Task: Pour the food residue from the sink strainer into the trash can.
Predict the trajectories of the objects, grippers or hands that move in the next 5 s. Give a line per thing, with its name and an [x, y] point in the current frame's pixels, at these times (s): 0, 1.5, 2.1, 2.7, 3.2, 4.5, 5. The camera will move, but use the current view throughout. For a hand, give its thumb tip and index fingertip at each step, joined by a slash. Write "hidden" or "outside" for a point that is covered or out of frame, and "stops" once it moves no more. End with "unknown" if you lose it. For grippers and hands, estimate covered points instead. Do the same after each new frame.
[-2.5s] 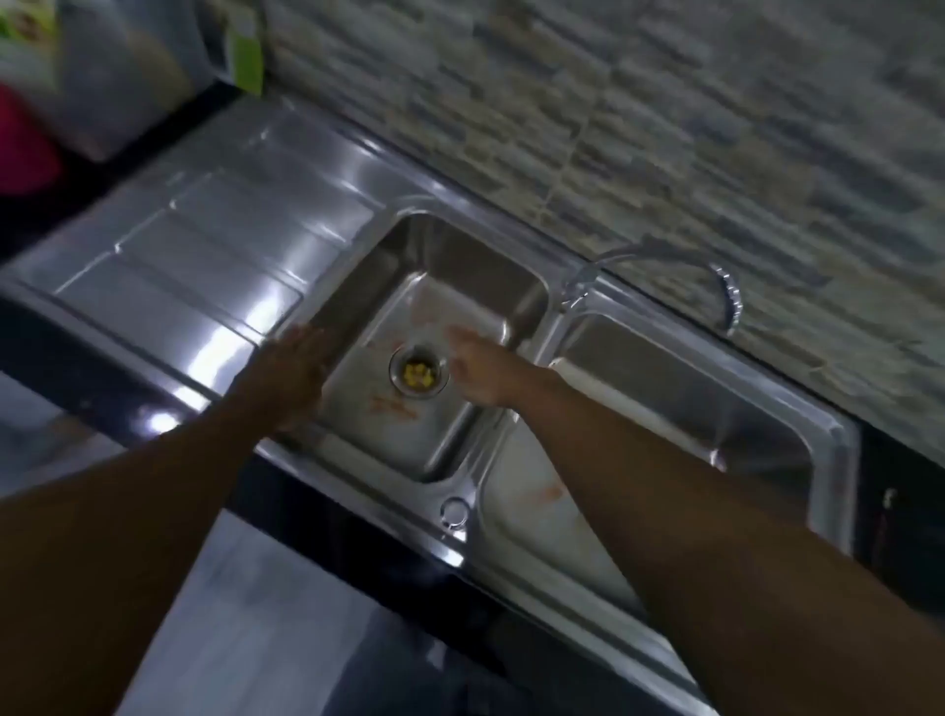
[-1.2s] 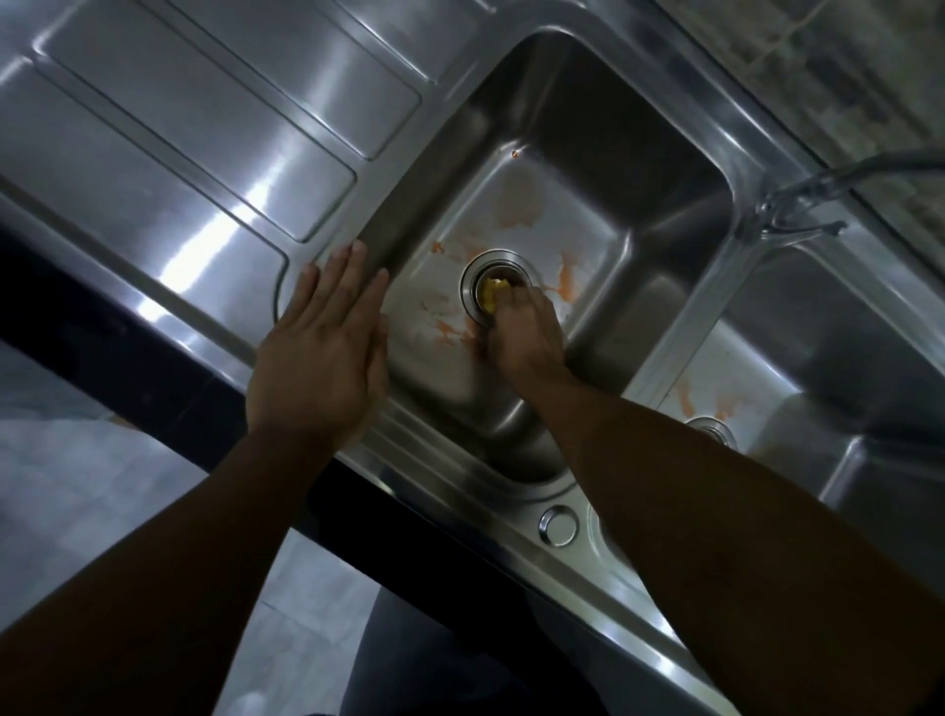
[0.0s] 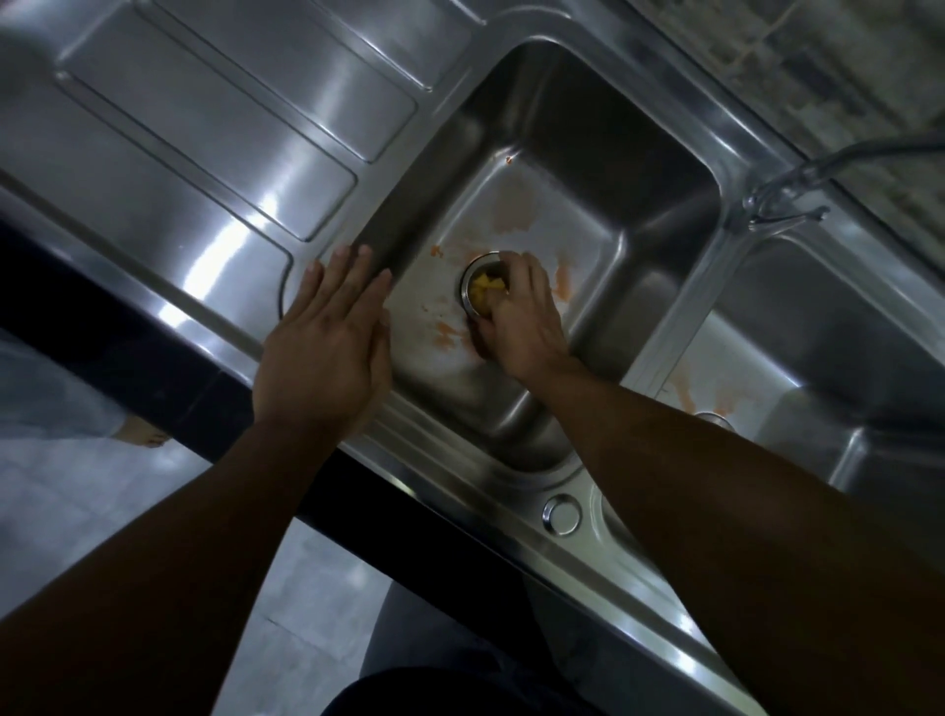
small metal sink strainer cup: [487, 288] [641, 439] stops
small metal sink strainer cup: hidden [721, 453] [721, 453] [721, 453] [717, 449] [719, 516] [723, 520]
left hand: [386, 311]/[382, 265] [686, 364]/[706, 305] [699, 366]/[709, 307] [687, 363]/[703, 309] [687, 363]/[704, 309] [681, 366]/[710, 310] [773, 554]/[771, 479]
right hand: [479, 312]/[482, 283] [620, 462]/[663, 413] [705, 446]/[712, 418] [702, 476]/[701, 467] [703, 476]/[711, 462] [696, 534]/[740, 489] [881, 605]/[879, 574]

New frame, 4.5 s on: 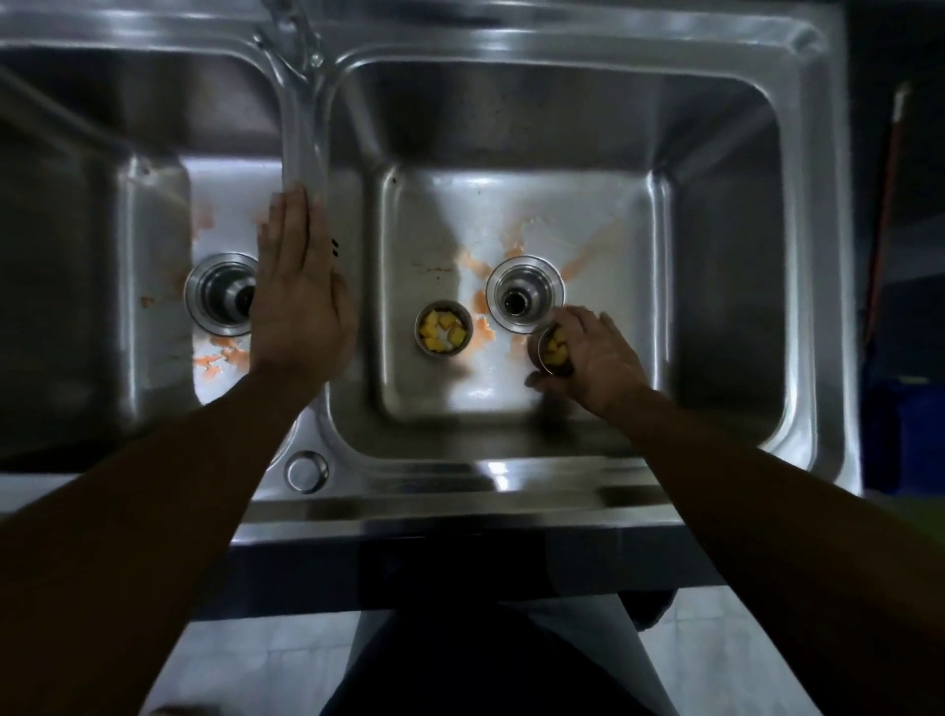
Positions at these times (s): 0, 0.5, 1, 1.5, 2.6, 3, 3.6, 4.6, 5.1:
small metal sink strainer cup: [443, 328] [443, 328] [443, 328] [443, 328] [443, 328] [447, 327] [460, 336] [837, 669] [704, 628]
thin red paintbrush: [884, 221] [884, 221] [886, 217] [877, 222] [602, 460] [581, 455] [584, 464] outside outside
left hand: [330, 266]/[307, 196] [516, 374]/[486, 307] [608, 447]/[578, 388] [600, 445]/[577, 399] [451, 366]/[424, 334] [461, 361]/[432, 288] [480, 378]/[458, 295] outside/[888, 660] [691, 653]/[742, 621]
right hand: [531, 381]/[554, 312] [674, 342]/[666, 313] [891, 248]/[892, 227] [866, 249]/[887, 251] [583, 434]/[574, 415] [577, 443]/[579, 403] [586, 436]/[584, 403] outside outside/[744, 707]

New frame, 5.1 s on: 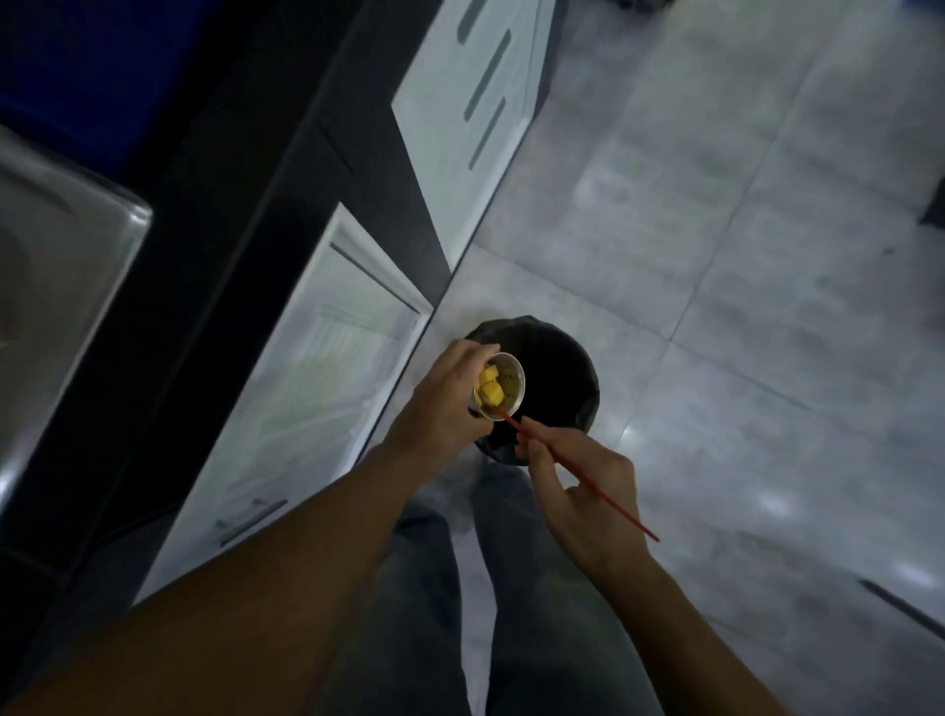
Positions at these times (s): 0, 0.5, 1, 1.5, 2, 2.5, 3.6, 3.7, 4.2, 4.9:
small metal sink strainer cup: [498, 385] [511, 391] [513, 381] [515, 382] [523, 385] [523, 387] [526, 388] [525, 386] [524, 387] [513, 391]
thin red paintbrush: [576, 472] [582, 458] [577, 435] [578, 431] [587, 433] [587, 426] [587, 431] [586, 428] [586, 427] [588, 442]
left hand: [499, 422]/[494, 345] [504, 417]/[515, 367] [505, 406]/[516, 356] [508, 404]/[518, 353] [515, 406]/[527, 354] [516, 408]/[528, 356] [514, 406]/[533, 359] [513, 407]/[533, 357] [515, 409]/[534, 362] [505, 409]/[519, 370]
right hand: [534, 441]/[517, 424] [560, 440]/[553, 425] [557, 416]/[549, 400] [561, 413]/[554, 398] [567, 412]/[557, 399] [563, 409]/[554, 395] [562, 411]/[553, 400] [566, 411]/[557, 399] [566, 413]/[561, 396] [568, 426]/[565, 412]

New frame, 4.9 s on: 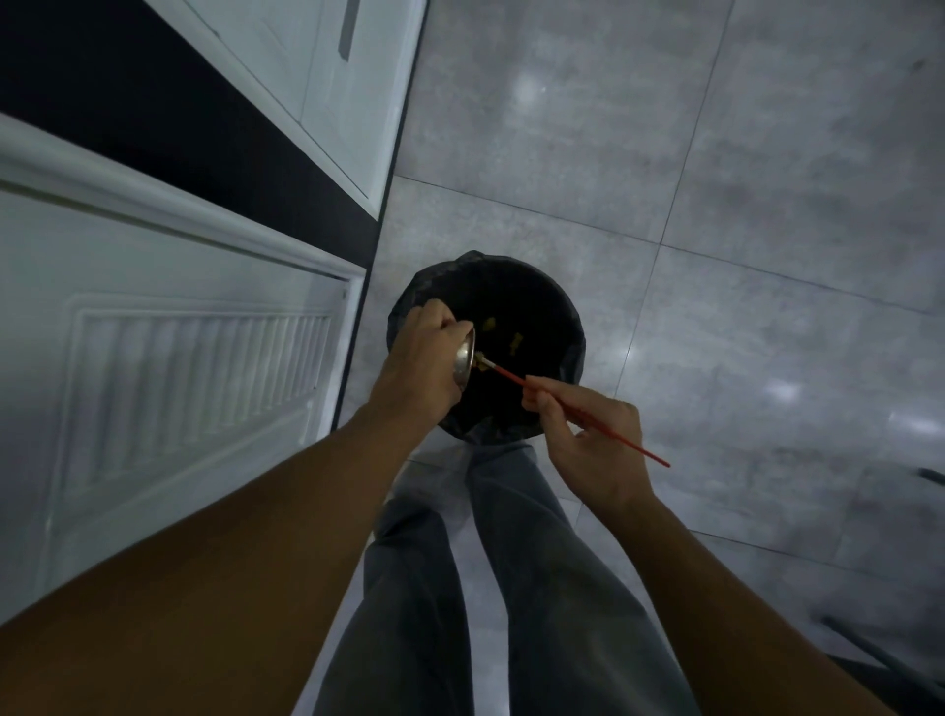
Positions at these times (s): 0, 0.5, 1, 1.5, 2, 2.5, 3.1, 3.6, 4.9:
small metal sink strainer cup: [465, 357] [437, 366] hidden hidden outside outside outside stops
thin red paintbrush: [574, 412] [615, 426] hidden hidden outside outside outside outside hidden
left hand: [456, 387]/[465, 328] [457, 425]/[420, 298] unknown
right hand: [543, 395]/[534, 376] [574, 409]/[561, 390] unknown

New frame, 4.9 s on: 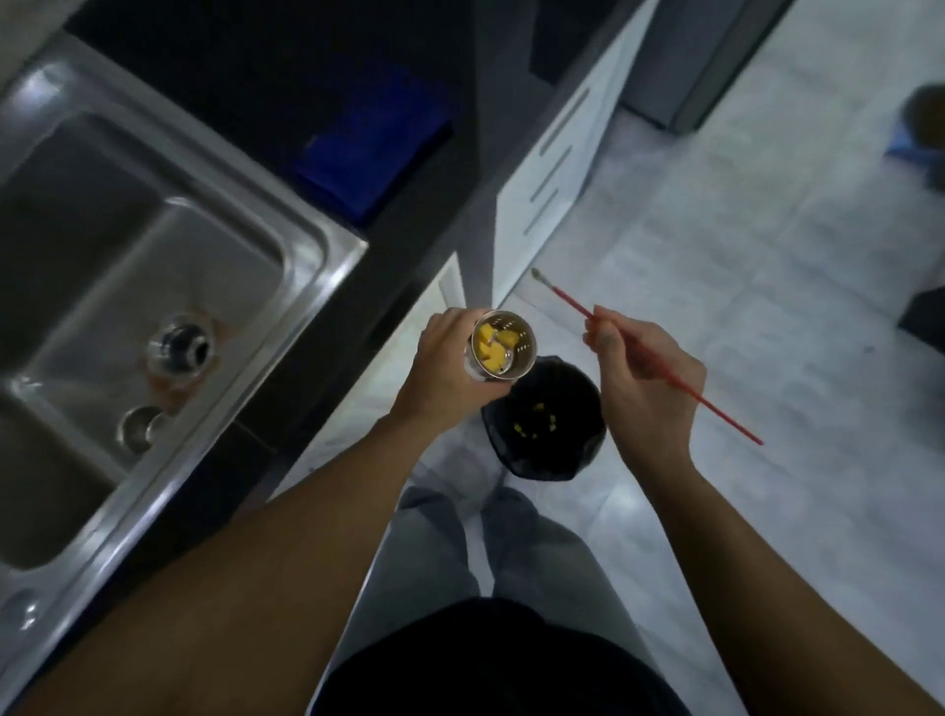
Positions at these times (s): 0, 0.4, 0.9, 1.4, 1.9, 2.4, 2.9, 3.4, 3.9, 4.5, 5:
small metal sink strainer cup: [502, 345] [544, 373] [547, 399] [544, 393] [544, 399] [546, 403] [544, 415] [537, 409] [540, 413] stops
thin red paintbrush: [647, 356] [620, 415] [605, 446] [614, 444] [602, 437] [598, 442] [598, 451] [605, 457] [602, 452] stops
left hand: [515, 384]/[494, 315] [553, 397]/[542, 346] [541, 419]/[545, 381] [539, 412]/[543, 374] [541, 417]/[544, 381] [544, 422]/[547, 385] [542, 434]/[544, 396] [536, 430]/[538, 392] [536, 433]/[543, 396] [533, 434]/[542, 395] [540, 440]/[551, 399]
right hand: [610, 322]/[600, 309] [585, 392]/[574, 385] [581, 422]/[576, 412] [594, 422]/[591, 412] [585, 417]/[579, 408] [580, 423]/[575, 414] [576, 428]/[570, 419] [586, 436]/[583, 427] [584, 433]/[580, 425] [580, 437]/[576, 429] [584, 430]/[577, 422]

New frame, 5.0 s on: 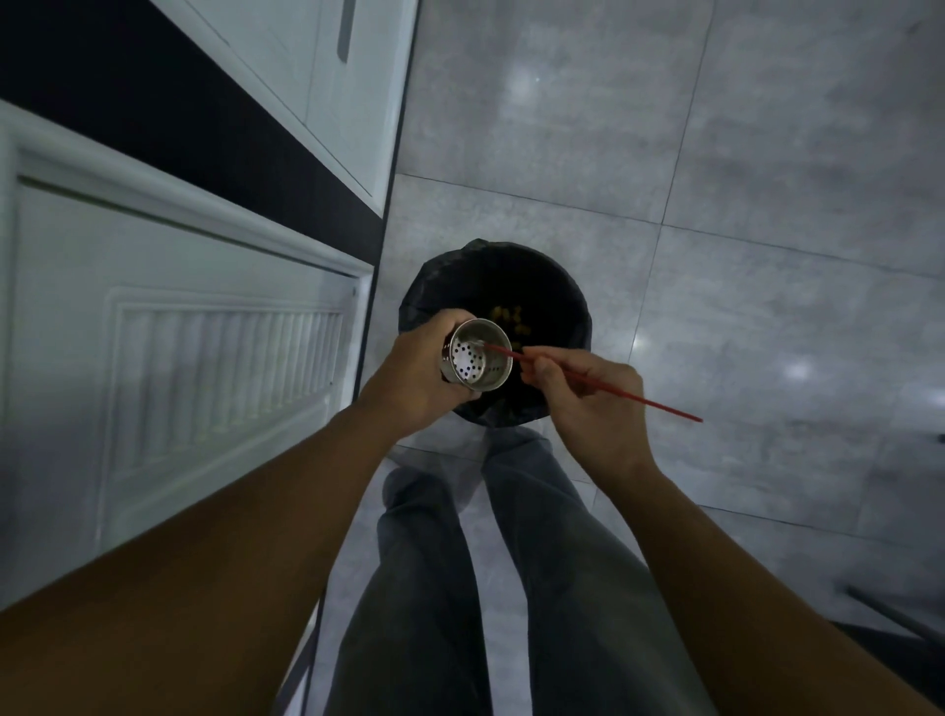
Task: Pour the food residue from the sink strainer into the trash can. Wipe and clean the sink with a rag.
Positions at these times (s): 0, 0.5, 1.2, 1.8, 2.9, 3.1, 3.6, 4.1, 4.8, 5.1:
small metal sink strainer cup: [477, 354] [310, 382] hidden outside outside stops
thin red paintbrush: [585, 379] [621, 389] hidden outside outside outside hidden hidden hidden hidden
left hand: [486, 397]/[478, 321] [367, 471]/[295, 338] unknown
right hand: [546, 359]/[530, 347] [535, 340]/[469, 348] unknown

